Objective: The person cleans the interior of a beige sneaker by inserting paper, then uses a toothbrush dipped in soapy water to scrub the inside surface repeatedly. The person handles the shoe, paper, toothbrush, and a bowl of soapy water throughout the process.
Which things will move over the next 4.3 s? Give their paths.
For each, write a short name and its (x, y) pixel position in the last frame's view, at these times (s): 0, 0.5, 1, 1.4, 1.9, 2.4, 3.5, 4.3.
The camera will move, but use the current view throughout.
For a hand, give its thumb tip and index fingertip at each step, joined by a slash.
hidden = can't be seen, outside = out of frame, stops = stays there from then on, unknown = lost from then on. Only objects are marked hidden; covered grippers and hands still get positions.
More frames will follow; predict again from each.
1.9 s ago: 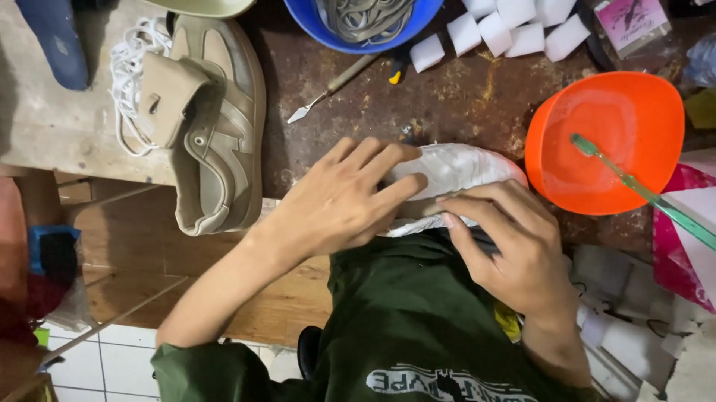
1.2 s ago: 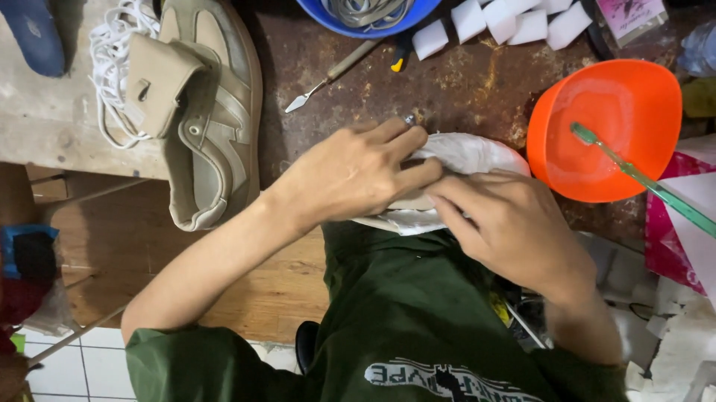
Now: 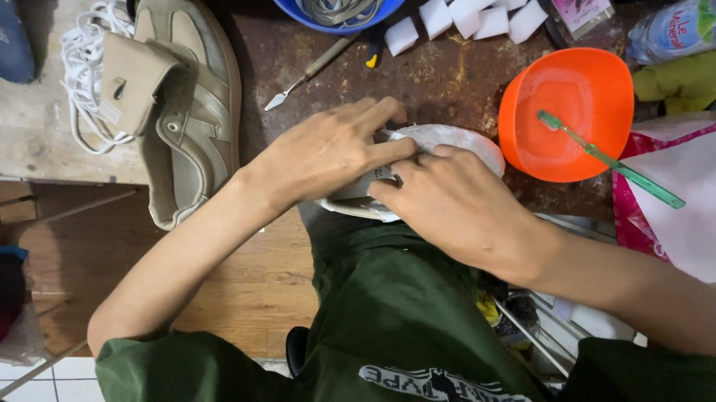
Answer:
beige sneaker covered in white tissue: (403, 172) (406, 170) (409, 168) (413, 166) (431, 166) (439, 163) (440, 168) (436, 168)
left hand: (372, 140)/(401, 143) (370, 139)/(404, 142) (366, 140)/(408, 137) (381, 138)/(408, 142) (384, 150)/(410, 148) (404, 186)/(401, 161) (442, 134)/(428, 142) (402, 117)/(418, 85)
right hand: (423, 195)/(393, 188) (455, 188)/(427, 186) (450, 187)/(443, 189) (480, 176)/(466, 179) (503, 178)/(488, 184) (545, 183)/(526, 175) (548, 178)/(537, 186) (541, 179)/(534, 182)

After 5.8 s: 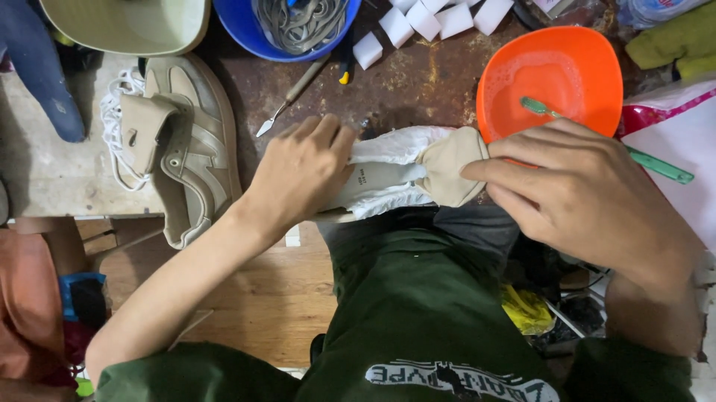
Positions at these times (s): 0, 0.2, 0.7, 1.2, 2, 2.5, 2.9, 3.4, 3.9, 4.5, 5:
beige sneaker covered in white tissue: (383, 175) (382, 172) (379, 163) (386, 161) (388, 164) (389, 168) (387, 175) (384, 178) (390, 179) (363, 241) (402, 239)
left hand: (351, 151)/(346, 135) (353, 172)/(341, 126) (403, 235)/(390, 186) (417, 208)/(411, 186) (389, 206)/(399, 181) (372, 256)/(330, 204) (345, 246)/(293, 221) (329, 216)/(274, 182) (313, 223)/(270, 184) (289, 283)/(251, 223) (280, 230)/(298, 190)
right hand: (489, 176)/(475, 174) (496, 165)/(477, 167) (516, 165)/(495, 161) (505, 149)/(485, 159) (515, 153)/(493, 161) (525, 164)/(503, 158) (510, 179)/(502, 166) (481, 203)/(547, 174) (485, 209)/(498, 196) (461, 244)/(472, 206) (471, 268)/(483, 227)

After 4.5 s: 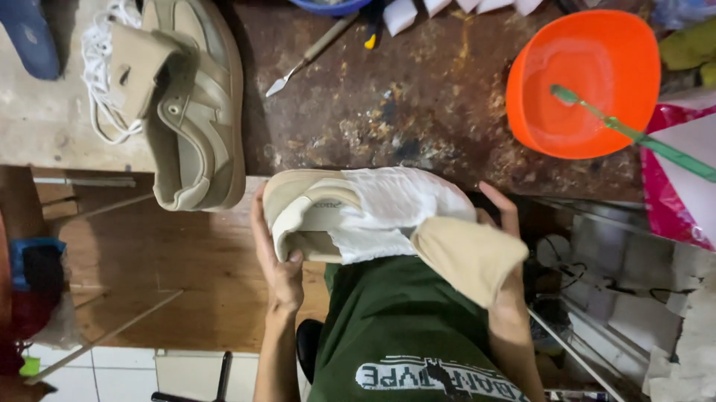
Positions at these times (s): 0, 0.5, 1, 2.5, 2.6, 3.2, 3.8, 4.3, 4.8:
beige sneaker covered in white tissue: (375, 218) (415, 219) (416, 200) (400, 158) (403, 155) (418, 134) (418, 140) (425, 136) (409, 144)
left hand: (296, 255)/(255, 188) (284, 199)/(304, 160) (290, 151)/(332, 89) (315, 69)/(398, 48) (328, 59)/(357, 44) (359, 9)/(402, 11) (379, 38)/(376, 24) (425, 165)/(377, 87) (400, 148)/(375, 66)
right hand: (474, 229)/(487, 192) (485, 254)/(498, 214) (502, 267)/(500, 225) (459, 205)/(441, 187) (465, 201)/(447, 180) (455, 194)/(450, 175) (453, 190)/(454, 170) (453, 203)/(455, 187) (413, 214)/(424, 190)

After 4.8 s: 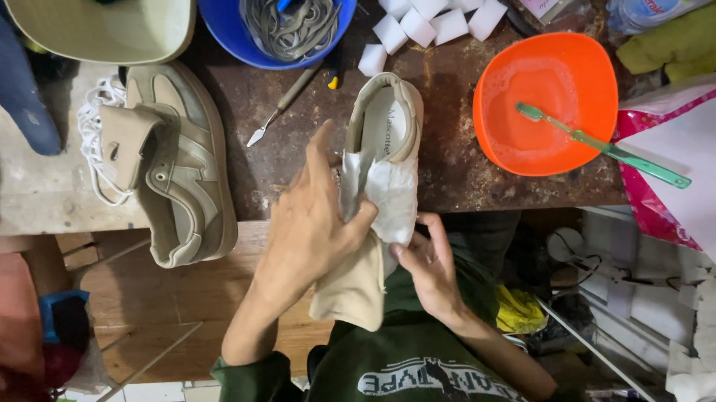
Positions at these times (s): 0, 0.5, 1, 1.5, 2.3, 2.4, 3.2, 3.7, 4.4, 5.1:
beige sneaker covered in white tissue: (378, 188) (378, 191) (378, 192) (368, 200) (359, 192) (360, 190) (354, 174) stops
left hand: (365, 199)/(331, 128) (348, 190)/(343, 123) (316, 176)/(347, 109) (347, 164)/(386, 127) (348, 154)/(392, 91) (352, 144)/(395, 81) (329, 141)/(340, 133) (332, 143)/(335, 142) (349, 138)/(349, 134) (347, 136)/(348, 132)
right hand: (394, 248)/(404, 222) (384, 253)/(395, 228) (358, 269)/(379, 238) (397, 313)/(401, 296) (411, 156)/(438, 164) (409, 150)/(438, 157) (391, 134)/(403, 131) (396, 143)/(400, 133) (397, 149)/(401, 136) (389, 151)/(396, 139)

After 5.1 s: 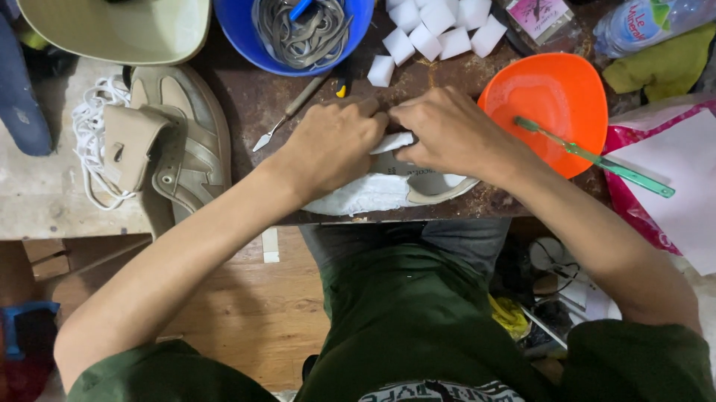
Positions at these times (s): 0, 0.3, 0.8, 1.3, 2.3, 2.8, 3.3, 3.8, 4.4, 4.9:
left hand: (362, 141)/(363, 137) (365, 144)/(365, 142) (357, 144)/(356, 145) (360, 142)/(356, 145) (387, 163)/(379, 131) (417, 148)/(407, 129) (428, 157)/(409, 123) (365, 187)/(376, 169) (359, 191)/(366, 192) (356, 203)/(364, 196)
right hand: (401, 157)/(408, 145) (403, 158)/(410, 143) (407, 146)/(410, 140) (403, 138)/(399, 137) (421, 142)/(419, 128) (436, 146)/(435, 133) (461, 148)/(462, 132) (412, 208)/(418, 175) (396, 214)/(399, 189) (406, 207)/(404, 203)

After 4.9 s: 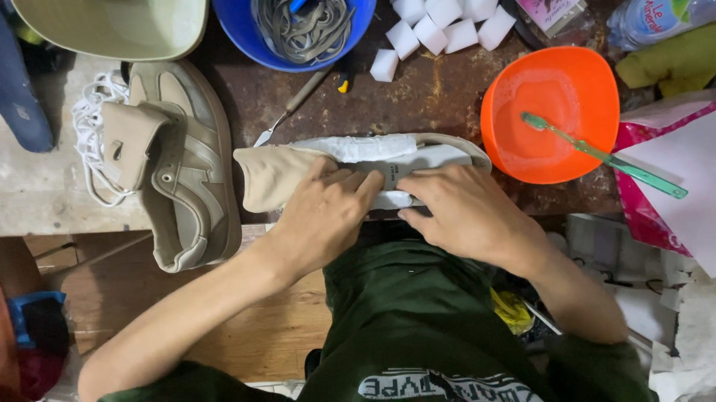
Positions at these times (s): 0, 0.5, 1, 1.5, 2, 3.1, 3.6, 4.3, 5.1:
beige sneaker covered in white tissue: (369, 173) (369, 174) (367, 173) (366, 173) (365, 172) (354, 162) stops
white tissue sheet: (673, 184) (673, 184) (673, 184) (673, 184) (673, 184) outside (622, 277) (476, 284) (493, 256)
left hand: (356, 203)/(365, 196) (358, 212)/(365, 201) (371, 225)/(369, 198) (392, 224)/(374, 196) (391, 217)/(378, 184) (526, 334)/(528, 305) (563, 299)/(568, 252) (468, 314)/(449, 253) (511, 193)/(495, 185)
right hand: (408, 207)/(406, 204) (407, 203)/(412, 205) (408, 212)/(410, 196) (426, 207)/(419, 199) (506, 199)/(520, 188) outside (678, 398)/(715, 398) (517, 347)/(511, 335) (562, 239)/(579, 227)

